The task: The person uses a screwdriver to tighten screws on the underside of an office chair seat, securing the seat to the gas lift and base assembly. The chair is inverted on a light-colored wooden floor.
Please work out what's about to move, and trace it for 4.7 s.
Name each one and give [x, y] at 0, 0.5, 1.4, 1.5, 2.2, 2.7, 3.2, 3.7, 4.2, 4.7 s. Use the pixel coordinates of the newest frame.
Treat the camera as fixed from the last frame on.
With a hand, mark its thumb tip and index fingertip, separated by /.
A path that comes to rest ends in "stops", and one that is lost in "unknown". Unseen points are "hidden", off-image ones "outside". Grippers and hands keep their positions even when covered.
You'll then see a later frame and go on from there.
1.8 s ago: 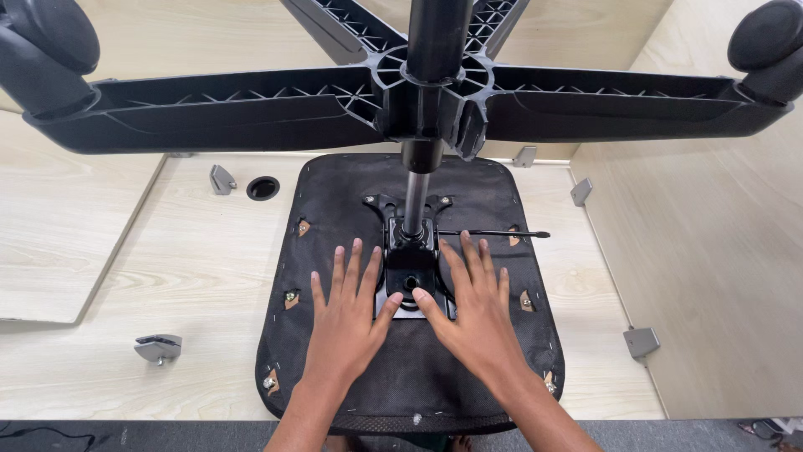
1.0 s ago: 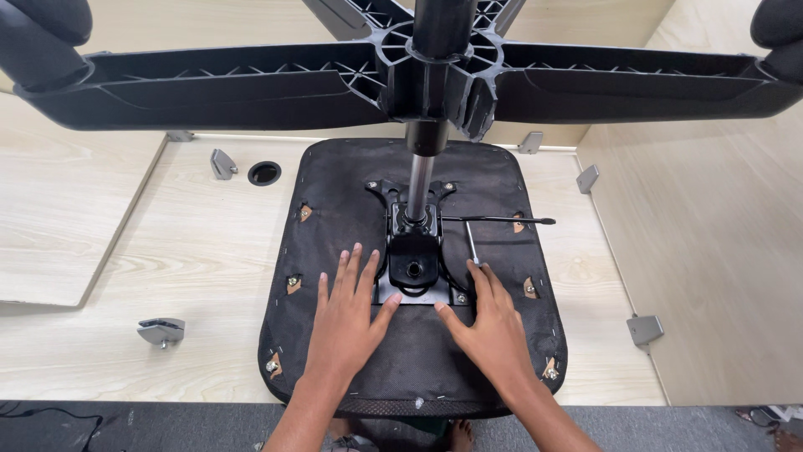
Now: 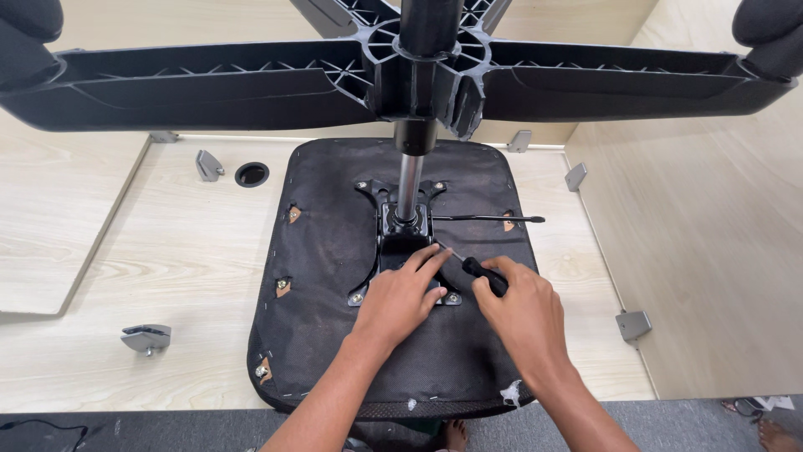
black-handled screwdriver: [474, 267] [481, 243] [493, 265] [493, 265] [492, 263] [487, 251] [486, 253] [483, 252] [486, 243] [481, 238]
left hand: [443, 293]/[442, 252] [458, 262]/[457, 261] [451, 306]/[451, 289] [452, 307]/[452, 292] [457, 306]/[452, 293] [457, 308]/[452, 295] [461, 305]/[453, 291] [462, 300]/[453, 292] stops
right hand: [480, 279]/[489, 265] [473, 234]/[495, 230] [500, 233]/[501, 230] [499, 233]/[501, 231] [499, 232]/[501, 229] [462, 246]/[481, 245] [459, 247]/[480, 254] [459, 250]/[466, 247] [471, 246]/[486, 228] [464, 239]/[487, 229]

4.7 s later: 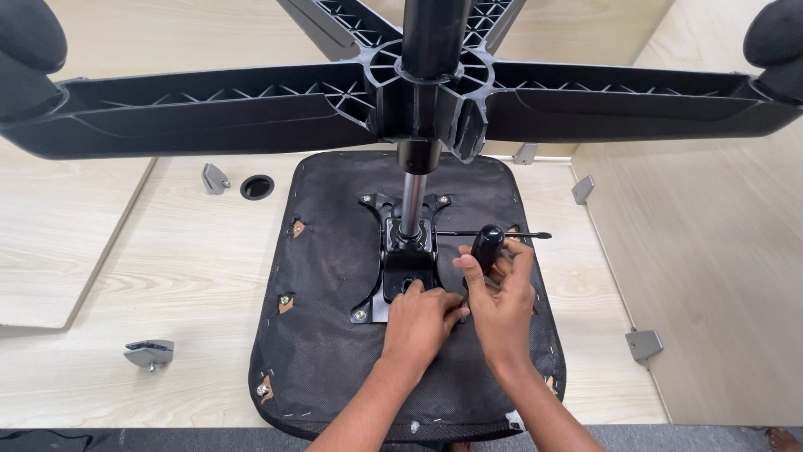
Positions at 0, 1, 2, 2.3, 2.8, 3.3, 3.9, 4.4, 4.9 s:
left hand: [466, 312]/[455, 310] [450, 327]/[460, 297] [422, 303]/[428, 289] [399, 313]/[378, 274] [413, 322]/[380, 277] stops
right hand: [466, 257]/[489, 246] [477, 267]/[478, 248] [493, 264]/[494, 237] [480, 265]/[496, 242] [477, 264]/[502, 226] stops

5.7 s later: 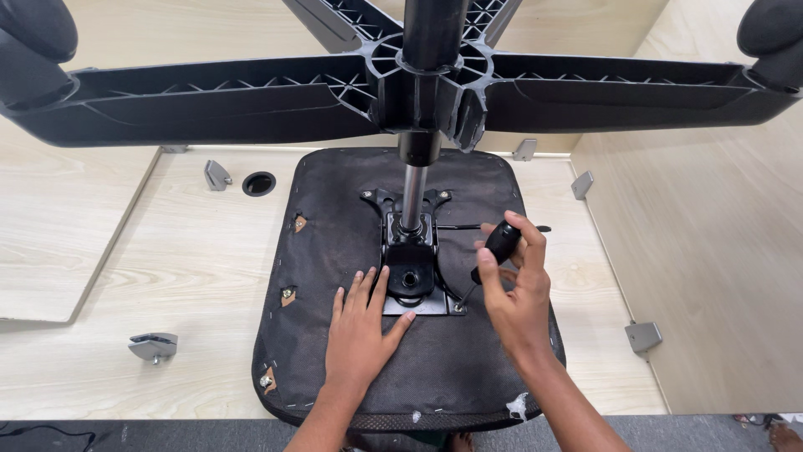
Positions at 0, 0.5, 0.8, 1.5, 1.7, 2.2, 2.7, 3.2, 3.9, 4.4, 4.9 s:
right hand: [481, 252]/[506, 213] [488, 249]/[504, 207] [470, 256]/[496, 215] [478, 253]/[500, 208] [468, 257]/[500, 216] [470, 252]/[496, 210] [467, 259]/[505, 211] [472, 261]/[504, 217] [483, 257]/[505, 208] stops

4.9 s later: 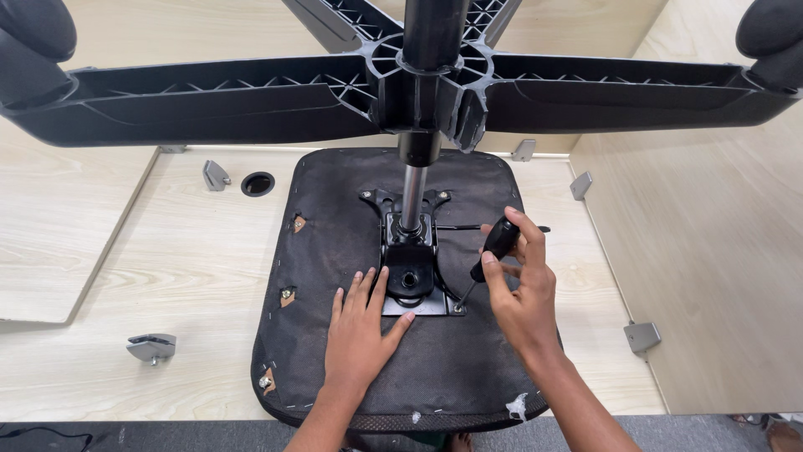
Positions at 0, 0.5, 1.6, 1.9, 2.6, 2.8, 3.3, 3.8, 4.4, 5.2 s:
right hand: [487, 253]/[507, 207] [475, 252]/[498, 210] [485, 251]/[504, 208] [488, 254]/[499, 209] [485, 248]/[505, 216] [490, 247]/[502, 212] [479, 246]/[490, 215] [468, 257]/[481, 217] [466, 261]/[494, 217] [475, 255]/[506, 214]

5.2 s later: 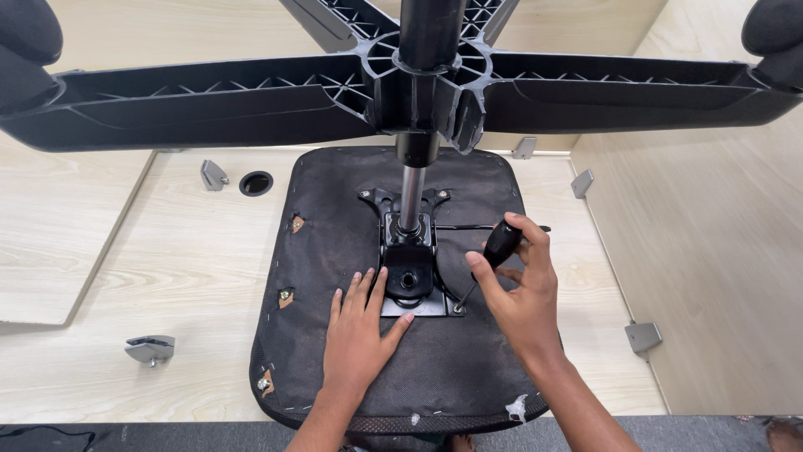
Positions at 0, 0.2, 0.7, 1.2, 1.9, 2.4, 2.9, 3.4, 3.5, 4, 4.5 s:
right hand: [474, 257]/[505, 215] [488, 254]/[503, 212] [492, 254]/[515, 212] [483, 256]/[498, 210] [478, 254]/[502, 219] [485, 246]/[516, 214] [495, 251]/[501, 213] [466, 260]/[500, 219] [473, 255]/[498, 221] [490, 252]/[501, 208] [487, 250]/[502, 207]

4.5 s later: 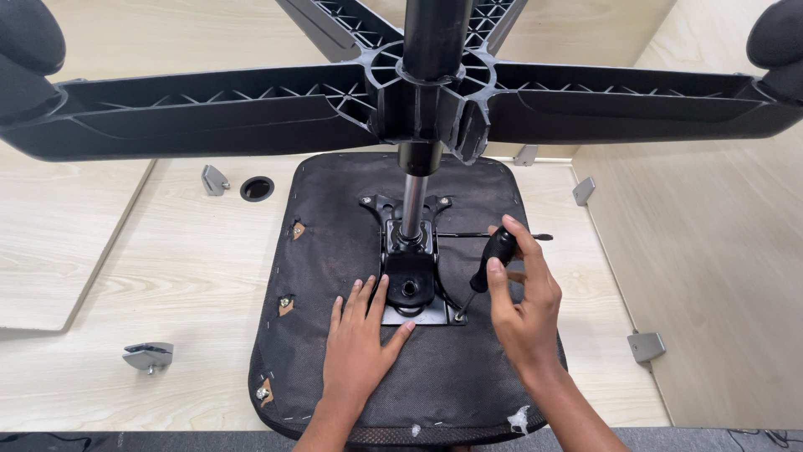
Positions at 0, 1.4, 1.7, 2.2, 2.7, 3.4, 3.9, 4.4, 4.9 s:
right hand: [489, 261]/[505, 218] [497, 263]/[504, 229] [495, 259]/[509, 227] [473, 265]/[497, 220] [475, 264]/[493, 225] [472, 268]/[499, 224] [475, 263]/[497, 224] [482, 261]/[493, 220] [495, 261]/[502, 215]

